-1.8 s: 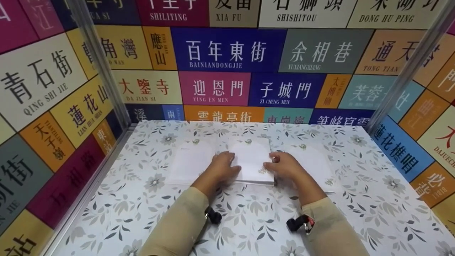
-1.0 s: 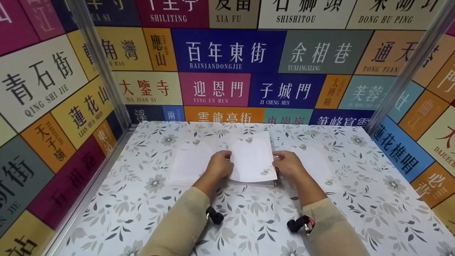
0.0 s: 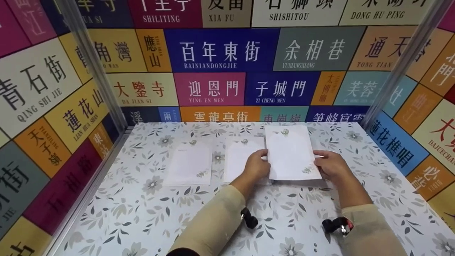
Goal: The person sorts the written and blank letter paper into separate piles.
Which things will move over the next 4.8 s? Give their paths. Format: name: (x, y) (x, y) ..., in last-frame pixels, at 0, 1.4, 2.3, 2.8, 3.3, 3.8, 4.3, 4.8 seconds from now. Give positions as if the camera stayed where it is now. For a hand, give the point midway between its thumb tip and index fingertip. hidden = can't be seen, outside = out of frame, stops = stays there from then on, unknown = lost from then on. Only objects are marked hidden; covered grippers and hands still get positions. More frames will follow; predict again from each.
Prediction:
blank floral letter paper: (291, 153) (308, 161) stops
left hand: (271, 154) (286, 155) (245, 147) (236, 147) (246, 160) (245, 165) stops
right hand: (317, 153) (328, 153) (278, 147) (269, 147) (262, 159) (264, 167) stops

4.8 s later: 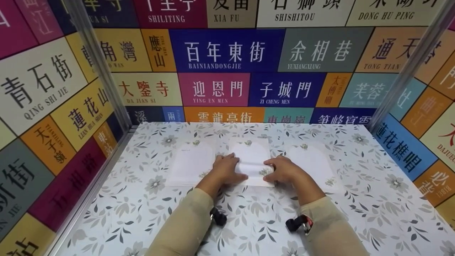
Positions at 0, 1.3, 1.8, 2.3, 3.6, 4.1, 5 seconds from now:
blank floral letter paper: (251, 161) (253, 159) (260, 153) (281, 153) (314, 167) stops
left hand: (248, 164) (236, 155) (242, 152) (261, 152) (295, 164) (287, 160) (247, 147)
right hand: (268, 167) (279, 156) (287, 152) (308, 154) (344, 166) (328, 155) (282, 149)

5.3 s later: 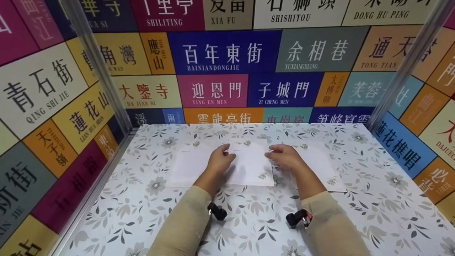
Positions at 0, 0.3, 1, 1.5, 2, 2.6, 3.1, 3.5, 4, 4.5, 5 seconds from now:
written floral letter paper: (251, 163) (251, 163) (248, 162) (249, 163) (249, 162) (250, 160) (250, 158) (246, 153) (222, 154) (200, 157) (194, 160)
left hand: (237, 146) (241, 150) (247, 168) (247, 167) (247, 167) (243, 158) (232, 154) (229, 154) (206, 154) (183, 157) (176, 160)
right hand: (272, 148) (269, 152) (267, 170) (266, 168) (266, 168) (270, 157) (274, 154) (271, 151) (249, 151) (225, 156) (217, 158)

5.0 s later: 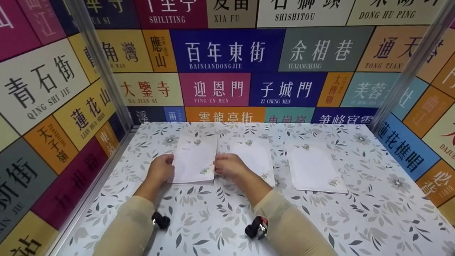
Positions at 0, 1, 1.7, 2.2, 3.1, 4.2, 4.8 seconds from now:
left hand: (177, 158) (205, 149) (238, 149) (248, 160) (245, 169) (244, 164) (233, 159)
right hand: (218, 157) (246, 150) (272, 148) (269, 159) (269, 170) (272, 162) (276, 161)

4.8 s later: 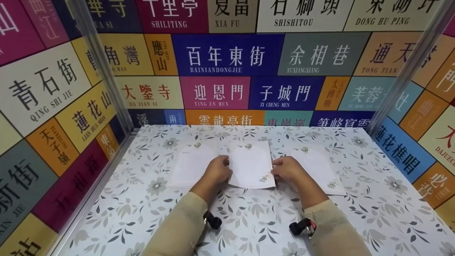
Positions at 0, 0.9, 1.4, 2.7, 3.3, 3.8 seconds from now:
blank floral letter paper: (251, 165) (258, 159) (277, 157) (311, 167) stops
left hand: (233, 161) (241, 158) (258, 159) (291, 167) (292, 166) (279, 159)
right hand: (276, 163) (284, 158) (303, 159) (339, 170) (342, 170) (326, 161)

